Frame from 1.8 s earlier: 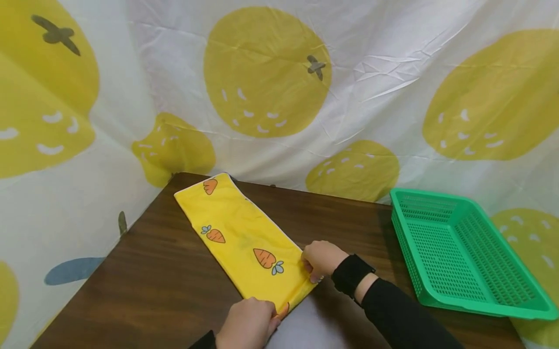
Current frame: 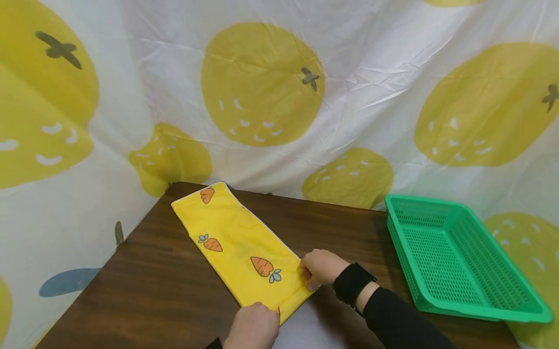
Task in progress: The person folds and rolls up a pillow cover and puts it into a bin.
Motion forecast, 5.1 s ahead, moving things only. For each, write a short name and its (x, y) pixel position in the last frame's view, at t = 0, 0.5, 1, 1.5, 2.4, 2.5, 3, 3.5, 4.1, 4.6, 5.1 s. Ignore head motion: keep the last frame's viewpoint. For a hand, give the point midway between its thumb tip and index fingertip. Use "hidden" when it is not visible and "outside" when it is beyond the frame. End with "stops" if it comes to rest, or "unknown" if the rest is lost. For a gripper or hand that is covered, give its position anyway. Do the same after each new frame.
left hand: (270, 315) (270, 314) (270, 315) (269, 314) (268, 317) (269, 316) (270, 319) (267, 316) (266, 311) (261, 308) (260, 306)

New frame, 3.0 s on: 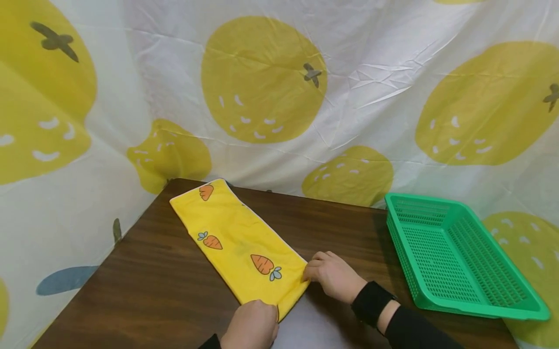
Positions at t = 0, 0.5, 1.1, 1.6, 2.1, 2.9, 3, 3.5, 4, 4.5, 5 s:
left hand: (270, 317) (268, 314) (266, 309) (261, 306) (260, 304) (265, 315) (265, 315) (259, 309) (259, 307) (255, 307) (253, 308)
right hand: (301, 270) (295, 267) (295, 266) (295, 267) (295, 266) (295, 266) (296, 267) (295, 267) (292, 266) (293, 270) (292, 265)

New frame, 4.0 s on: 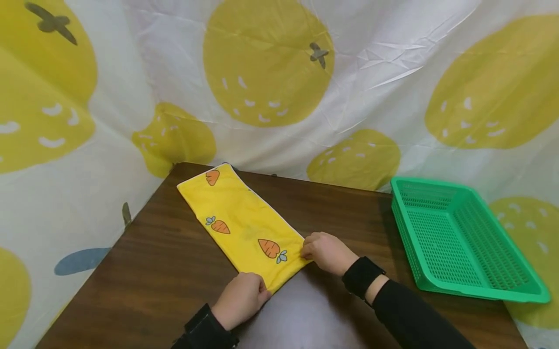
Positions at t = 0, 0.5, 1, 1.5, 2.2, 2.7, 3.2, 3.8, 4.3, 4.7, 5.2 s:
yellow carrot-print pillow cover: (245, 229) (245, 228) (248, 229) (248, 229) (248, 227) (248, 227) (248, 226) (258, 229) (264, 235) (265, 236) (269, 238)
right hand: (297, 250) (297, 253) (296, 249) (296, 247) (296, 247) (295, 247) (295, 247) (302, 257) (306, 269) (304, 271) (309, 283)

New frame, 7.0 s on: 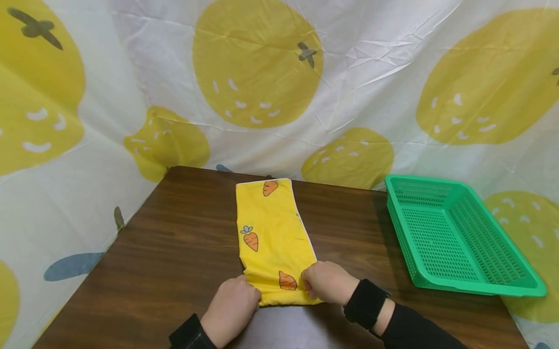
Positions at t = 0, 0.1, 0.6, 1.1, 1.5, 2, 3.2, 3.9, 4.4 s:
yellow carrot-print pillow cover: (275, 243) (276, 243) (276, 243) (280, 247) (284, 250) (288, 251) stops
left hand: (251, 294) (252, 292) (254, 286) (254, 290) (255, 290) (255, 290) (252, 309) (254, 297) (253, 295)
right hand: (306, 285) (306, 285) (307, 286) (306, 291) (308, 308) (309, 304) (306, 297) stops

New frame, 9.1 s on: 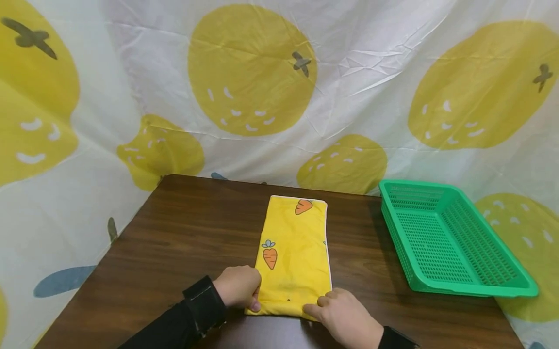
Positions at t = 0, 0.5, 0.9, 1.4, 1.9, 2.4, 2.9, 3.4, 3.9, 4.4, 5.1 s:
left hand: (253, 295) (253, 295) (257, 299) (255, 302) (261, 305) (258, 299) (257, 295) (258, 290) (255, 285) (261, 288) (263, 296)
right hand: (305, 304) (308, 303) (309, 302) (311, 300) (309, 290) (308, 289) (308, 289) (308, 289) (313, 289) (315, 296) (313, 295)

